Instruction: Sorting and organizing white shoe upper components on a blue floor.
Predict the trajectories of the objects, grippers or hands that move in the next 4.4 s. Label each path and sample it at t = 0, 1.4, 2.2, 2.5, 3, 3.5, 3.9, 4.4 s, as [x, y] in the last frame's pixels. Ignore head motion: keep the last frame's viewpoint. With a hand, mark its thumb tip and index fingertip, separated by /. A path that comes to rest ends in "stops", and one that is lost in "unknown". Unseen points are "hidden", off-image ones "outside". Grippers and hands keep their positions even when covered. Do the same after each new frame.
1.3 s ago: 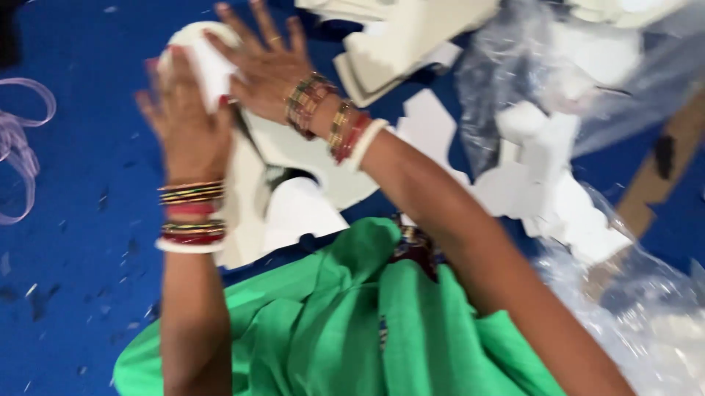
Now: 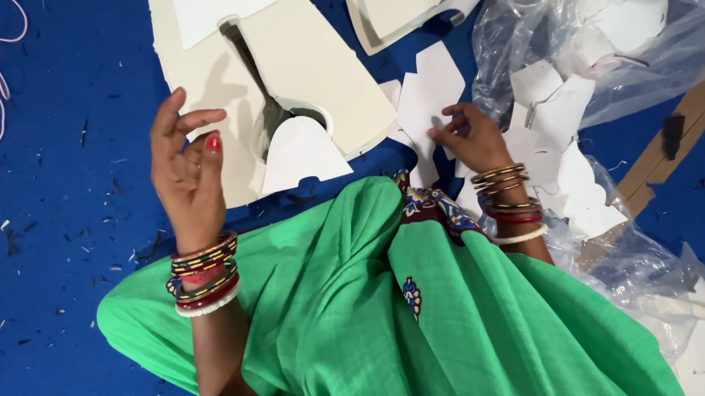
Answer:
long white shoe side panel: [428, 101] [428, 111] [177, 138] [183, 142] [195, 138] [196, 144] stops
left hand: [217, 141]/[178, 100] [229, 147]/[195, 108] [149, 152]/[84, 112] [147, 144]/[138, 117] [169, 147]/[154, 116] [173, 148]/[160, 118] stops
right hand: [432, 137]/[448, 113] [461, 145]/[456, 115] [252, 105]/[240, 87] [241, 84]/[219, 66] [234, 88]/[212, 61] [234, 80]/[205, 62] [234, 95]/[159, 75] [216, 111]/[164, 77]

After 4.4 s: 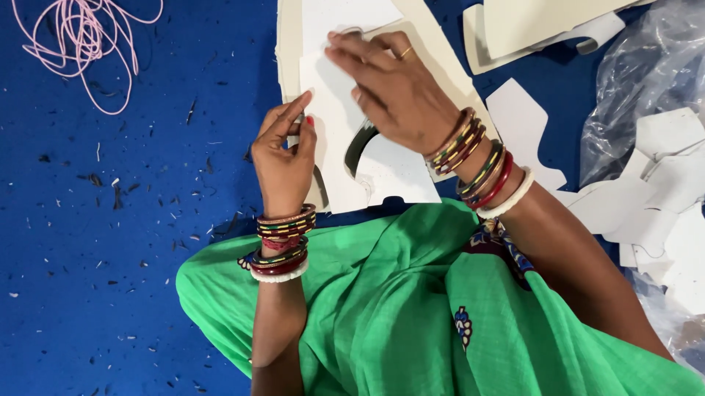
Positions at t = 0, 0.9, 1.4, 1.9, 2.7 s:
long white shoe side panel: [335, 123] [330, 114] [333, 105] stops
dome-shaped white notched heel piece: [395, 171] [395, 171] [378, 151] [433, 152] [385, 207]
left hand: [310, 122]/[310, 91] [331, 177]/[299, 130] [326, 173]/[296, 133] [327, 170]/[310, 148] [335, 175]/[321, 156]
right hand: [363, 92]/[329, 52] [357, 85]/[334, 44] [391, 194]/[367, 159] [446, 155]/[441, 139] [369, 173]/[371, 171]

